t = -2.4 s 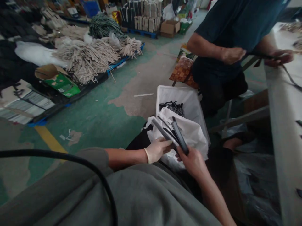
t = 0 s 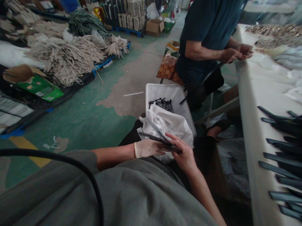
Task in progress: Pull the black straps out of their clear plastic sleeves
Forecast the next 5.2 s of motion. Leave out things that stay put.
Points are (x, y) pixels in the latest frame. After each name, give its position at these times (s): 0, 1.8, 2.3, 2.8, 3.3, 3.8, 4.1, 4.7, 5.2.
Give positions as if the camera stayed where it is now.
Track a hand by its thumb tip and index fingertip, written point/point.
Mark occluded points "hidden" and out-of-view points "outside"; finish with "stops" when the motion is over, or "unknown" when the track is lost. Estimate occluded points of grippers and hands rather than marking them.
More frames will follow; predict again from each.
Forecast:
bunch of black straps: (169, 146) hidden outside (228, 149) (195, 141) (194, 135) (184, 133) (195, 134) (195, 129)
black strap: (156, 138) hidden (190, 122) hidden hidden hidden hidden hidden hidden
clear plastic sleeve: (145, 134) hidden (186, 117) hidden hidden hidden hidden hidden hidden
white bag of plastic sleeves: (168, 129) (168, 129) (168, 129) (165, 136) (169, 136) (175, 136) stops

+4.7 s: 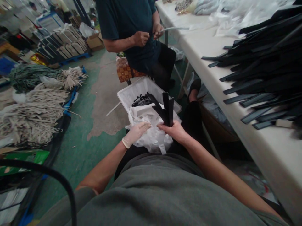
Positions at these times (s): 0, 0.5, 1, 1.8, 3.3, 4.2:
bunch of black straps: (167, 113) (166, 109) (170, 123) (174, 115) (192, 124) (190, 124)
black strap: hidden hidden hidden (157, 124) (169, 130) (168, 131)
clear plastic sleeve: hidden (160, 144) (151, 131) (162, 138) (155, 124) (155, 127)
left hand: (149, 125)/(151, 126) (166, 142)/(167, 146) (151, 123)/(150, 126) (167, 135)/(165, 139) (153, 117)/(153, 121) (156, 120)/(156, 122)
right hand: (157, 126)/(160, 127) (158, 120)/(159, 122) (167, 127)/(163, 134) (164, 126)/(166, 128) (179, 133)/(181, 137) (177, 134)/(180, 138)

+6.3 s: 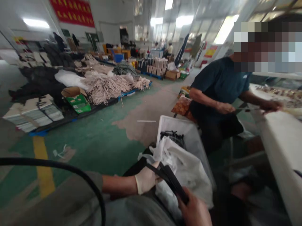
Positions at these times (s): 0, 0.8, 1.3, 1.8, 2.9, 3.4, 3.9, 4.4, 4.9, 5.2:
bunch of black straps: (176, 185) (189, 194) (194, 219) (183, 186) (257, 198) outside (275, 195) outside (255, 212) (209, 177)
black strap: (158, 172) (173, 186) (173, 183) (173, 179) (183, 219) (202, 207) (212, 136) hidden hidden hidden
clear plastic sleeve: (145, 157) (153, 155) (154, 157) (157, 162) (169, 216) (180, 207) (207, 135) hidden hidden hidden
left hand: (160, 162)/(161, 170) (167, 164)/(168, 170) (165, 162)/(169, 166) (174, 178)/(182, 187) (195, 200)/(193, 204) (191, 195)/(185, 204) (196, 123)/(191, 121) (183, 176)/(180, 172) (197, 168)/(197, 167) (204, 164)/(204, 167)
right hand: (174, 190)/(173, 192) (178, 197)/(181, 214) (183, 218)/(179, 199) (182, 192)/(177, 188) (224, 191)/(212, 184) (253, 211)/(242, 201) (267, 199)/(273, 193) outside/(220, 224) (226, 205)/(211, 194) (193, 185)/(189, 186)

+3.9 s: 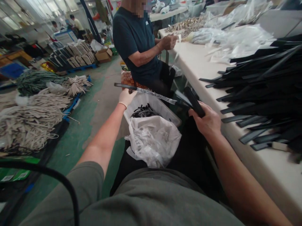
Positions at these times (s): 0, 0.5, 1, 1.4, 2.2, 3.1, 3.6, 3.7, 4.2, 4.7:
bunch of black straps: (194, 104) (199, 135) (190, 123) (160, 127) (173, 122) (172, 132) (182, 141) (182, 138) (173, 139) (168, 136)
clear plastic sleeve: hidden hidden hidden hidden (163, 140) (147, 139) (148, 136) (148, 135) (151, 136) (138, 132)
left hand: (137, 91)/(135, 91) (159, 134)/(156, 134) (153, 126)/(155, 125) (154, 120)/(157, 121) (158, 143)/(158, 143) (148, 133)/(148, 135) (148, 127)/(148, 131) (148, 128)/(149, 132) (152, 132)/(152, 134) (148, 134)/(152, 136)
right hand: (193, 110)/(194, 103) (189, 144)/(185, 144) (177, 135)/(171, 134) (153, 143)/(154, 145) (164, 132)/(161, 134) (168, 138)/(160, 143) (170, 149)/(173, 152) (172, 146)/(175, 150) (170, 146)/(171, 148) (162, 144)/(169, 152)

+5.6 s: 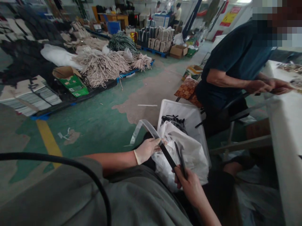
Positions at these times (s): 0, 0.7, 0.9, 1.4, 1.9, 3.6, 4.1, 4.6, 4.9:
bunch of black straps: (182, 162) (186, 168) (187, 169) (191, 189) (187, 175) hidden outside (257, 192) (229, 205)
black strap: (168, 156) (173, 162) (176, 169) (179, 166) (174, 161) (201, 189) (193, 166) hidden hidden
clear plastic sleeve: (144, 123) (153, 134) (155, 138) (159, 140) (159, 143) (183, 194) (178, 153) hidden hidden
left hand: (163, 141)/(166, 144) (168, 144)/(171, 148) (174, 154)/(176, 159) (173, 152)/(178, 157) (179, 165)/(184, 173) (200, 198)/(196, 199) (193, 118)/(190, 123) (180, 127)/(180, 128) (166, 135)/(171, 134)
right hand: (173, 163)/(172, 172) (177, 173)/(176, 182) (178, 174)/(178, 185) (186, 190)/(183, 178) (187, 179)/(180, 170) unknown

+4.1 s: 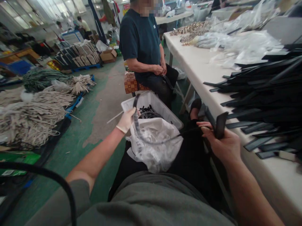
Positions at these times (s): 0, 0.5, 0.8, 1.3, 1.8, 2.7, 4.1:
bunch of black straps: (220, 127) (199, 123) (195, 144) (175, 144) (152, 143) (163, 118) (161, 131)
left hand: (136, 107)/(138, 112) (142, 117)/(142, 118) (138, 132)/(141, 128) (152, 163)/(150, 165) (146, 156)/(148, 160) (166, 141)/(165, 145) (162, 146)/(161, 149)
right hand: (201, 127)/(199, 125) (191, 127)/(190, 125) (188, 150)/(184, 149) (168, 153)/(167, 154) (152, 154)/(156, 155) (161, 129)/(162, 130) (160, 141)/(161, 144)

